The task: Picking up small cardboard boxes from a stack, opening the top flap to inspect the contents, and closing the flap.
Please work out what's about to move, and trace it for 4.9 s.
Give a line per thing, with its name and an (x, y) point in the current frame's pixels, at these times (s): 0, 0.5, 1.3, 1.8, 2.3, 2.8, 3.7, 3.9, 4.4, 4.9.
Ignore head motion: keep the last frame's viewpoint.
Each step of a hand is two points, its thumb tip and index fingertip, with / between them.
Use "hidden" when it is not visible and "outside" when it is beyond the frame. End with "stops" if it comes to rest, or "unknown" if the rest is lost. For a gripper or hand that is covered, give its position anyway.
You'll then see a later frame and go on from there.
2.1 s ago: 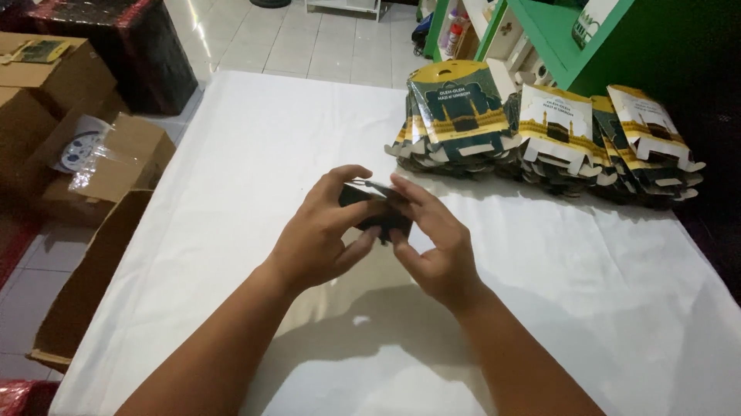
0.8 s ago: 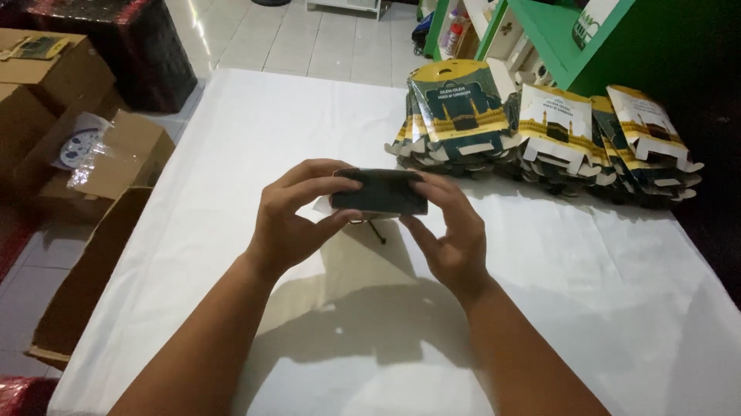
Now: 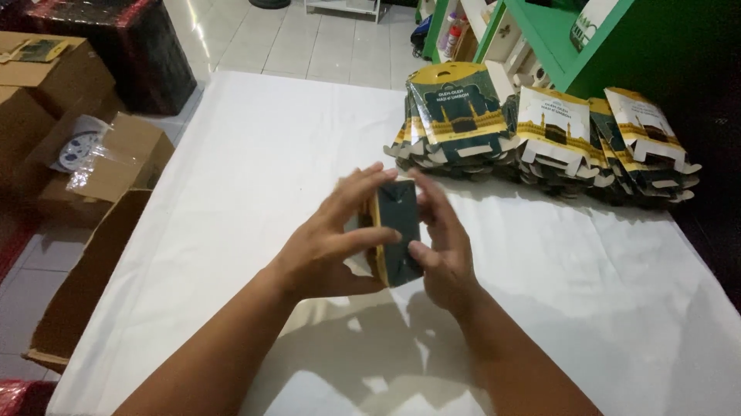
green and yellow gift box: (391, 231) (399, 225) (390, 214) (389, 222) (385, 228) (394, 182) (365, 204) (354, 196) (383, 227) (369, 221)
left hand: (392, 277)/(408, 238) (390, 266)/(403, 245) (396, 254)/(391, 208) (383, 250)/(368, 196) (390, 261)/(371, 207) (364, 206)/(337, 167) (389, 243)/(346, 150) (384, 236)/(334, 147) (383, 261)/(373, 170) (343, 204)/(360, 169)
right hand: (411, 250)/(417, 176) (430, 222)/(429, 198) (366, 278)/(421, 170) (401, 247)/(415, 185) (390, 252)/(408, 198) (410, 206)/(480, 161) (412, 218)/(416, 177) (423, 201)/(428, 201) (416, 281)/(388, 226) (396, 227)/(396, 200)

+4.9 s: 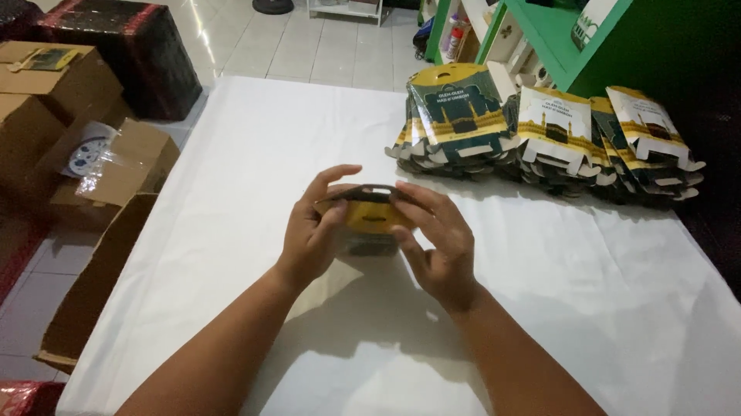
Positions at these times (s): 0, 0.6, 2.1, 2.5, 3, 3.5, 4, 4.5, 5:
green and yellow gift box: (368, 222) (368, 224) (378, 220) (370, 211) (266, 174) (58, 212) hidden hidden hidden
green and yellow gift box: (462, 110) (462, 110) (462, 110) (462, 110) (462, 110) (462, 110) (462, 110) (463, 114) (406, 157)
left hand: (343, 205)/(360, 170) (334, 211)/(364, 190) (367, 207)/(374, 198) (374, 239)/(345, 165) (238, 208)/(216, 170) (21, 227)/outside (264, 159)/(253, 138) (377, 213)/(378, 201) (289, 160)/(336, 167)
right hand: (395, 227)/(394, 201) (386, 234)/(396, 201) (399, 222)/(409, 186) (379, 232)/(407, 182) (370, 254)/(371, 216) (377, 247)/(375, 229) (363, 235)/(368, 221) (436, 141)/(452, 122) (433, 149)/(435, 148)

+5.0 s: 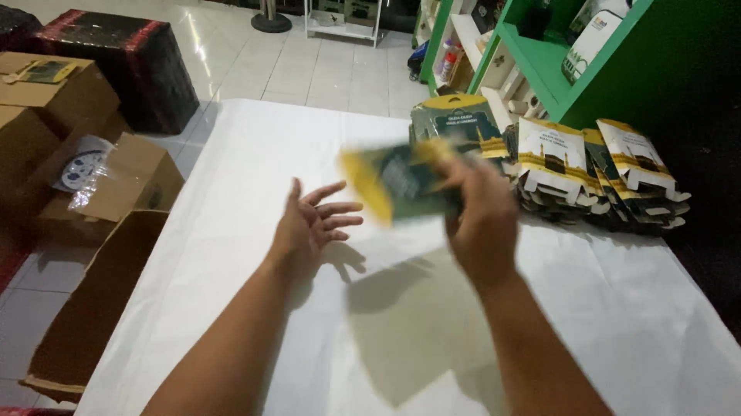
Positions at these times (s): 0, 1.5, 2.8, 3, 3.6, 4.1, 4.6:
green and yellow gift box: (411, 181) (391, 218) (378, 237) (376, 240) (389, 223) stops
left hand: (301, 185)/(345, 191) (407, 279)/(376, 184) (361, 207)/(368, 202) (384, 237)/(393, 225) (398, 263)/(402, 234) (391, 258)/(388, 227) (390, 253)/(396, 244)
right hand: (445, 180)/(447, 179) (406, 249)/(417, 230) (412, 266)/(422, 243) (385, 271)/(421, 248) (390, 262)/(402, 247) (396, 248)/(398, 231) (392, 251)/(391, 245)

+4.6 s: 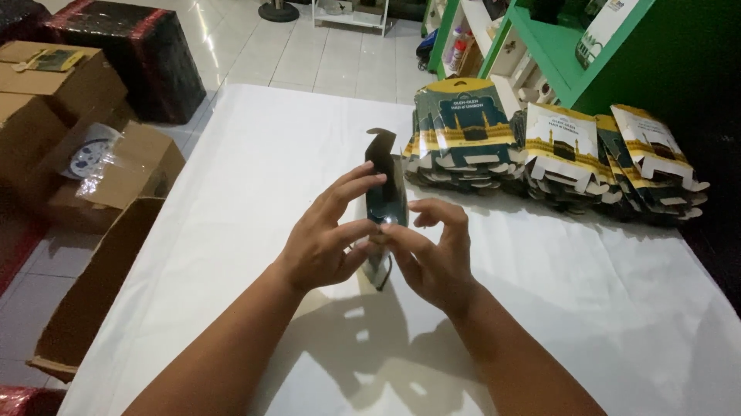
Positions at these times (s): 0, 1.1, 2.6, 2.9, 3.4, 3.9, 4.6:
green and yellow gift box: (386, 211) (390, 218) (379, 192) (395, 214) (392, 219) (395, 215) (380, 222)
left hand: (384, 239)/(389, 230) (374, 266)/(395, 218) (369, 211)/(356, 187) (377, 225)/(378, 201) (374, 237)/(363, 226) (378, 230)/(364, 225) (379, 240)/(389, 204)
right hand: (386, 238)/(383, 231) (383, 269)/(385, 247) (426, 247)/(434, 213) (415, 215)/(411, 213) (395, 212)/(396, 216) (392, 218)/(399, 225) (409, 221)/(385, 204)

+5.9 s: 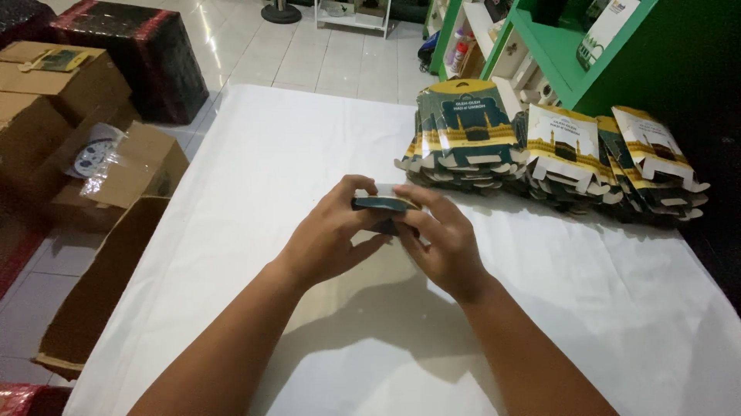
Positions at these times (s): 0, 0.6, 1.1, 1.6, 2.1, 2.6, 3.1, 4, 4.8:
green and yellow gift box: (380, 215) (376, 216) (373, 208) (384, 196) (395, 205) (399, 216) (409, 230) (398, 218) (385, 207)
left hand: (386, 237)/(391, 220) (383, 237)/(384, 228) (381, 229)/(373, 207) (357, 196)/(354, 166) (378, 256)/(372, 175) (393, 258)/(406, 214) (396, 273)/(409, 235) (390, 257)/(388, 219) (387, 233)/(359, 165)
right hand: (393, 223)/(392, 218) (383, 234)/(383, 215) (391, 230)/(393, 213) (417, 213)/(427, 194) (385, 248)/(416, 203) (407, 246)/(419, 182) (429, 219)/(426, 188) (404, 228)/(412, 177) (393, 232)/(412, 181)

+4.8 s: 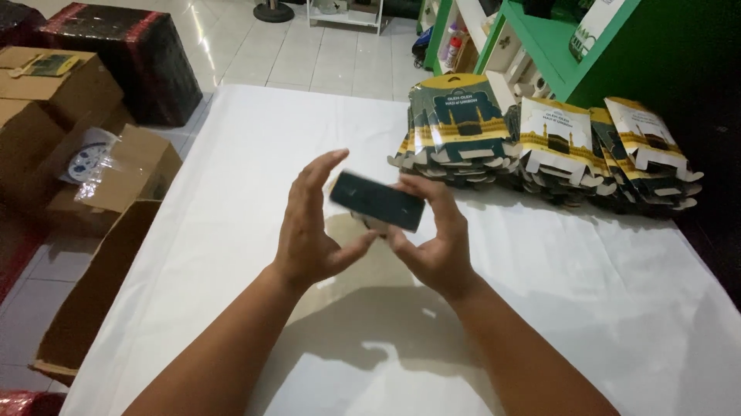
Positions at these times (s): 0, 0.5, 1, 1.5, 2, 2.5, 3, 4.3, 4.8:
green and yellow gift box: (376, 205) (378, 220) (385, 222) (387, 214) (385, 160) (380, 216) (381, 210) (377, 218) (379, 222)
left hand: (379, 231)/(348, 163) (387, 243)/(365, 190) (389, 245)/(373, 201) (379, 225)/(365, 188) (368, 198)/(328, 160) (400, 255)/(349, 153) (405, 259)/(359, 159) (392, 264)/(369, 172) (360, 217)/(375, 186)
right hand: (385, 229)/(403, 177) (386, 243)/(396, 194) (390, 243)/(402, 207) (391, 231)/(431, 181) (426, 182)/(440, 165) (423, 216)/(405, 176) (421, 236)/(408, 161) (407, 226)/(413, 212) (404, 216)/(409, 204)

